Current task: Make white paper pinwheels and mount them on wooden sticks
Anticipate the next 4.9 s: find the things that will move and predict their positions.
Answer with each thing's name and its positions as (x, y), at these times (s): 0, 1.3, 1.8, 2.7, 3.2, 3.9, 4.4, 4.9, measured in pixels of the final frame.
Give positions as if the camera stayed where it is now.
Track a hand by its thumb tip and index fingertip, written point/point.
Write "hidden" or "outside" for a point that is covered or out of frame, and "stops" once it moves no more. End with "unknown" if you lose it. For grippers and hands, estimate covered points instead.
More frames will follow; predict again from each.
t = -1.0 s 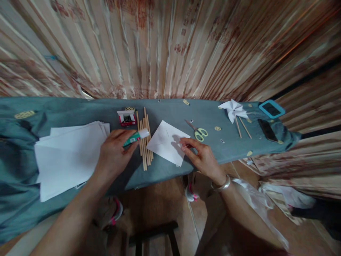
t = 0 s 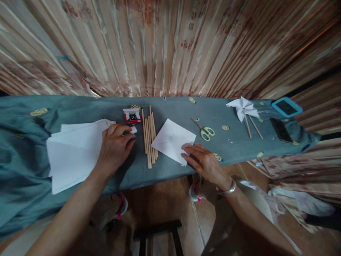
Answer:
left hand: (133, 138)/(136, 139) (178, 167)/(180, 162) (177, 168)/(179, 164) (177, 168)/(183, 154) (177, 167)/(183, 152) (174, 163)/(181, 145) (167, 154)/(172, 146) (170, 162)/(173, 158)
right hand: (185, 157)/(180, 150) (188, 160)/(183, 161) (183, 151)/(182, 147) (182, 150)/(181, 148) (182, 150)/(181, 148) (181, 153)/(174, 150) (179, 152)/(173, 149) (187, 136)/(186, 129)

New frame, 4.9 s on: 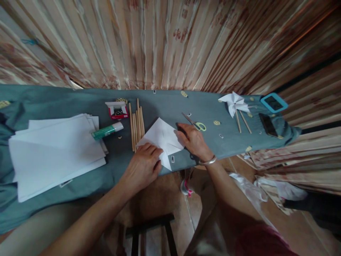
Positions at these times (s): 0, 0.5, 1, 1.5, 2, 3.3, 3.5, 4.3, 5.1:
white paper pinwheel sheet: (162, 140) (162, 143) (164, 149) (172, 142) (172, 153) stops
left hand: (159, 159)/(163, 155) (160, 158)/(163, 155) (157, 157)/(162, 154) (156, 151)/(167, 139) (163, 158)/(169, 153) (158, 153)/(167, 147) (158, 153)/(167, 146) (164, 158)/(174, 152) (162, 155)/(169, 148)
right hand: (178, 132)/(177, 125) (179, 135)/(177, 127) (170, 138)/(170, 134) (186, 143)/(188, 148) (186, 174)/(179, 165) (178, 160)/(178, 159) stops

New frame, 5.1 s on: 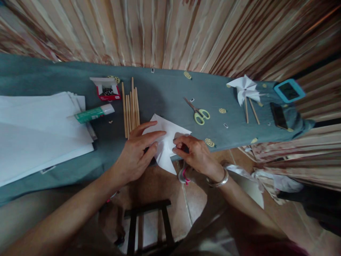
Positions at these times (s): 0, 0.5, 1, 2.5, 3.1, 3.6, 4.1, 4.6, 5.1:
left hand: (156, 144)/(166, 136) (156, 155)/(160, 152) (156, 149)/(155, 128) (156, 140)/(165, 129) (155, 140)/(165, 126) (151, 137)/(161, 122) (148, 134)/(158, 118) (152, 138)/(161, 123) (155, 140)/(164, 125)
right hand: (175, 149)/(174, 148) (182, 127)/(181, 118) (184, 128)/(181, 126) (178, 157)/(173, 151) (177, 148)/(171, 150) (173, 146)/(172, 144) (172, 145)/(170, 145) stops

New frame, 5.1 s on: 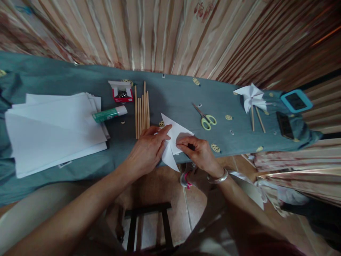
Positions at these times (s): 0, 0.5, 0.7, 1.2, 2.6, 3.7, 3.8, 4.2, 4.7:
white paper pinwheel sheet: (172, 140) (172, 140) (173, 141) (173, 140) (181, 139) (180, 143) (179, 143) stops
left hand: (164, 142)/(174, 128) (169, 144)/(174, 131) (170, 145)/(176, 132) (169, 145)/(177, 133) (165, 134)/(169, 105) (171, 152)/(178, 151) (171, 153)/(177, 151) (173, 148)/(179, 134) (171, 150)/(180, 134)
right hand: (178, 146)/(176, 145) (178, 146)/(176, 145) (178, 146)/(176, 146) (179, 146)/(176, 146) (196, 142)/(197, 152) (188, 163)/(184, 164) (187, 162)/(185, 163) (184, 153)/(181, 150) (183, 146)/(182, 140)

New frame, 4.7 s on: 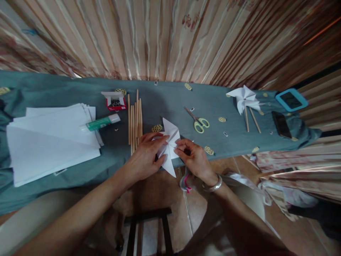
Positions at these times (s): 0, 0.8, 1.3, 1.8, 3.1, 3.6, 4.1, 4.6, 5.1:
left hand: (163, 154)/(172, 139) (166, 155)/(173, 138) (168, 156)/(173, 142) (168, 151)/(171, 135) (158, 149)/(158, 157) (159, 162)/(158, 159) (158, 157)/(159, 155) (162, 156)/(158, 151) (161, 158)/(158, 151)
right hand: (176, 150)/(175, 144) (175, 149)/(175, 143) (175, 149)/(175, 143) (173, 154)/(165, 150) (168, 150)/(163, 148) (188, 137)/(186, 127) (182, 130)/(180, 121) (117, 128)/(115, 130) (116, 130)/(118, 132)

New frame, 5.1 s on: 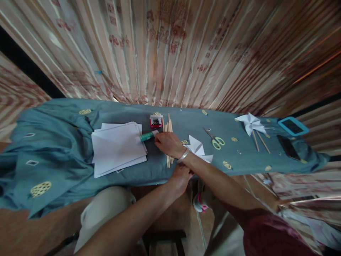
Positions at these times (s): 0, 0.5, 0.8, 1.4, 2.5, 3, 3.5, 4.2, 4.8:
white paper pinwheel sheet: (196, 153) (196, 153) (197, 152) (198, 151) (197, 147) (198, 147) (199, 144) (202, 144) (201, 146)
small metal thumbtack: (156, 141) (156, 141) (156, 141) hidden (206, 148) (208, 147) (211, 147) (202, 146) (202, 148)
left hand: (194, 164)/(191, 159) (194, 167)/(192, 163) (198, 166)/(194, 163) (196, 166)/(194, 162) (195, 150)/(195, 148) (202, 145)/(200, 143) (199, 148)/(197, 140) (201, 151)/(200, 141) (202, 152)/(199, 142)
right hand: (157, 141)/(157, 143) (158, 141)/(158, 142) (160, 140)/(159, 141) (159, 140)/(156, 143) (209, 148)/(207, 146) (204, 150)/(202, 149) (215, 146)/(212, 145) (206, 149)/(204, 149) (205, 149)/(204, 149)

